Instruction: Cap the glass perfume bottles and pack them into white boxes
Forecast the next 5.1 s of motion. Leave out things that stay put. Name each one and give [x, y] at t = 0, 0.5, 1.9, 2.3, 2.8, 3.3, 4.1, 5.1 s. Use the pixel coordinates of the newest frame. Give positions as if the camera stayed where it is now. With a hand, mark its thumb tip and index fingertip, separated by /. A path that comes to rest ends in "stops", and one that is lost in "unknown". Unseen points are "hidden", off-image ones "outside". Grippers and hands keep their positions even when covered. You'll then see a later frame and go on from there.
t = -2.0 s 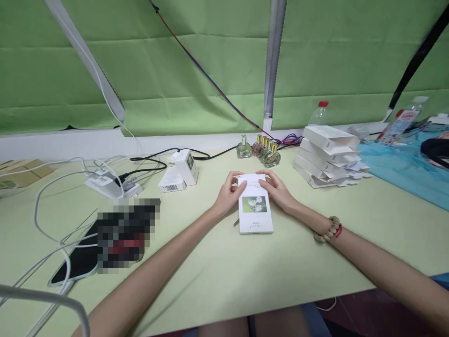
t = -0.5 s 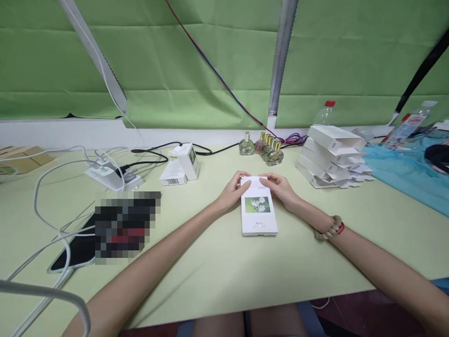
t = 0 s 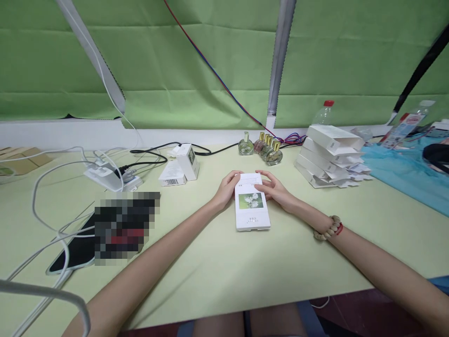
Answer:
white perfume box with flower picture: [251, 201] [252, 202] [256, 203] [259, 212] [258, 212] [258, 211] [258, 213] [242, 196]
left hand: [243, 175]/[244, 177] [241, 176]/[244, 175] [256, 184]/[247, 174] [259, 188]/[252, 177] [262, 190]/[254, 180] [261, 189]/[252, 183] [260, 188]/[250, 177] [246, 175]/[248, 178]
right hand: [255, 186]/[255, 174] [256, 187]/[255, 174] [259, 182]/[256, 176] [260, 179]/[257, 181] [259, 182]/[254, 179] [259, 180]/[255, 179] [260, 178]/[252, 183] [258, 194]/[253, 176]

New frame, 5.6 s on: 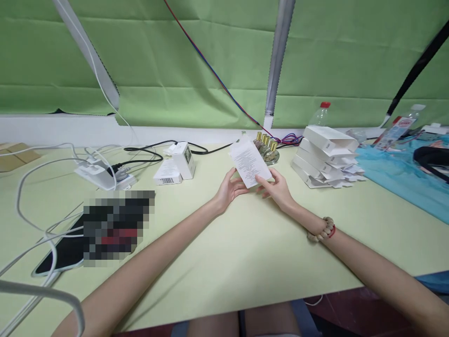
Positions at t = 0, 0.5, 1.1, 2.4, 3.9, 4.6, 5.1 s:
white perfume box with flower picture: [250, 163] [233, 180] [229, 197] [224, 169] [229, 173] [230, 176] [244, 185]
left hand: [234, 167]/[244, 170] [214, 162]/[241, 167] [237, 176]/[243, 178] [221, 173]/[217, 171] [227, 176]/[223, 173] [224, 174]/[222, 174] [232, 170]/[240, 176]
right hand: [256, 177]/[257, 170] [250, 188]/[246, 187] [239, 237]/[233, 184] [243, 174]/[244, 163] [242, 156]/[244, 146] [238, 176]/[235, 167] [247, 172]/[249, 166]

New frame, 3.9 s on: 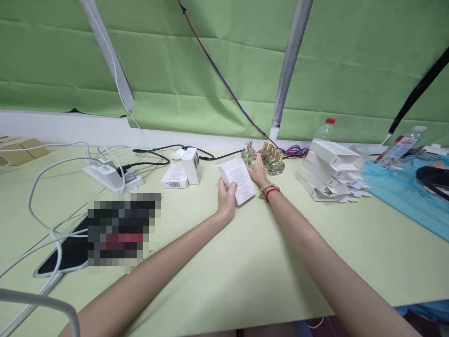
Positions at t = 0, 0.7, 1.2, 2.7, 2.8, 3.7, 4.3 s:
white perfume box with flower picture: [237, 181] [238, 184] [252, 193] [248, 181] [257, 188] [256, 187] [256, 191]
glass perfume bottle with gold cap: [253, 159] [248, 166] hidden hidden hidden [258, 171] [253, 175]
left hand: [235, 183]/[231, 181] [233, 181]/[229, 181] [241, 178]/[247, 184] [244, 179]/[242, 171] [251, 183]/[250, 173] [249, 193]/[251, 181] [249, 195]/[251, 185]
right hand: [249, 165]/[251, 155] [245, 183]/[242, 174] [255, 180]/[256, 174] unknown

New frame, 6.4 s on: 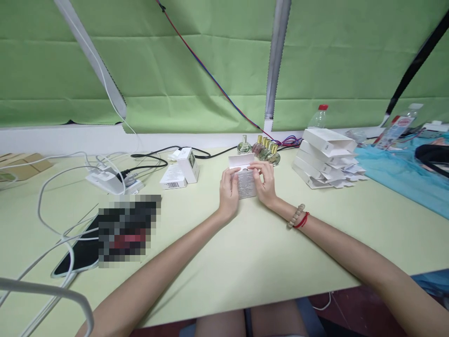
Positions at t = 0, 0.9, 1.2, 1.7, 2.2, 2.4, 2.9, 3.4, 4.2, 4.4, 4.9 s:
left hand: [236, 175]/[240, 170] [237, 176]/[241, 170] [237, 175]/[240, 170] [236, 175]/[240, 170] [237, 176]/[242, 170] [237, 177]/[240, 168] [240, 180]/[242, 169] [241, 180]/[245, 172] [247, 183]/[246, 172] stops
right hand: [256, 170]/[250, 170] [260, 168]/[258, 169] [260, 166]/[260, 165] [261, 166]/[258, 165] [255, 174]/[252, 163] [252, 175]/[244, 171] [246, 165]/[247, 167] [249, 156]/[240, 155] [255, 168]/[241, 154] [252, 172]/[239, 154] [249, 165]/[239, 163]

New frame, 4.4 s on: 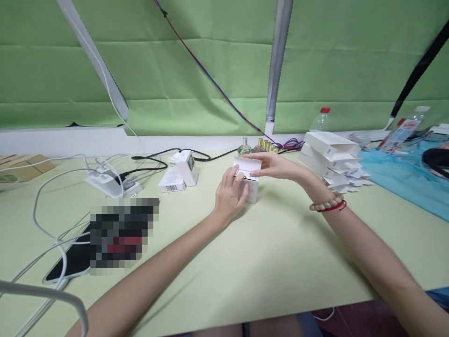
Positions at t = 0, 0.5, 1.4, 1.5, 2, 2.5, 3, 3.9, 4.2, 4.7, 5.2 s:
white perfume box with flower picture: [248, 183] [246, 185] [244, 187] [244, 187] [244, 185] [243, 185] [242, 188] [220, 178] [201, 170] [184, 167] [181, 168]
left hand: [246, 187]/[245, 175] [245, 189]/[245, 178] [242, 190]/[244, 177] [242, 189]/[244, 177] [241, 186]/[243, 175] [241, 188]/[241, 179] [243, 188]/[243, 177] [237, 180]/[222, 160] [217, 175]/[208, 159] [201, 171]/[194, 159] [204, 171]/[189, 157]
right hand: [250, 176]/[238, 158] [247, 170]/[237, 167] [247, 179]/[235, 170] [246, 179]/[233, 172] [245, 169]/[233, 167] [248, 173]/[235, 169] [245, 178]/[234, 175] [232, 203]/[229, 187] [232, 204]/[228, 193] stops

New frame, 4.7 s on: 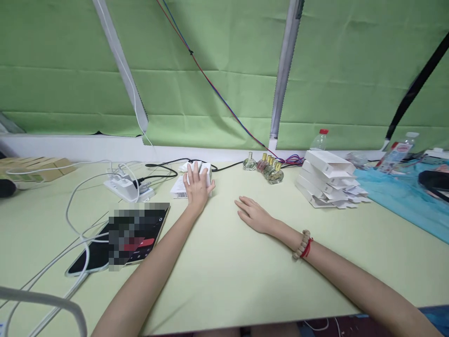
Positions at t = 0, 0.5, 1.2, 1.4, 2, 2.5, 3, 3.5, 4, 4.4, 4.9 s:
white perfume box with barcode: [180, 188] [180, 188] [180, 188] [180, 186] [182, 184] [182, 180] [178, 186] [177, 179] [221, 176] [239, 195] [240, 195]
left hand: [211, 180]/[206, 169] [214, 181]/[202, 167] [199, 176]/[192, 166] [181, 181]/[177, 177] [188, 184]/[178, 176] [194, 189]/[184, 172] [186, 188]/[171, 178] [189, 183]/[173, 177] [219, 194]/[215, 182] [234, 210]/[237, 194] [234, 209]/[238, 192]
right hand: [239, 213]/[235, 202] [239, 213]/[235, 202] [239, 213]/[235, 203] [239, 213]/[235, 203] [239, 213]/[235, 202] [237, 213]/[233, 203] [238, 213]/[235, 203] [239, 213]/[235, 203] [250, 194]/[253, 182] [257, 190]/[252, 182] [254, 193]/[253, 190]

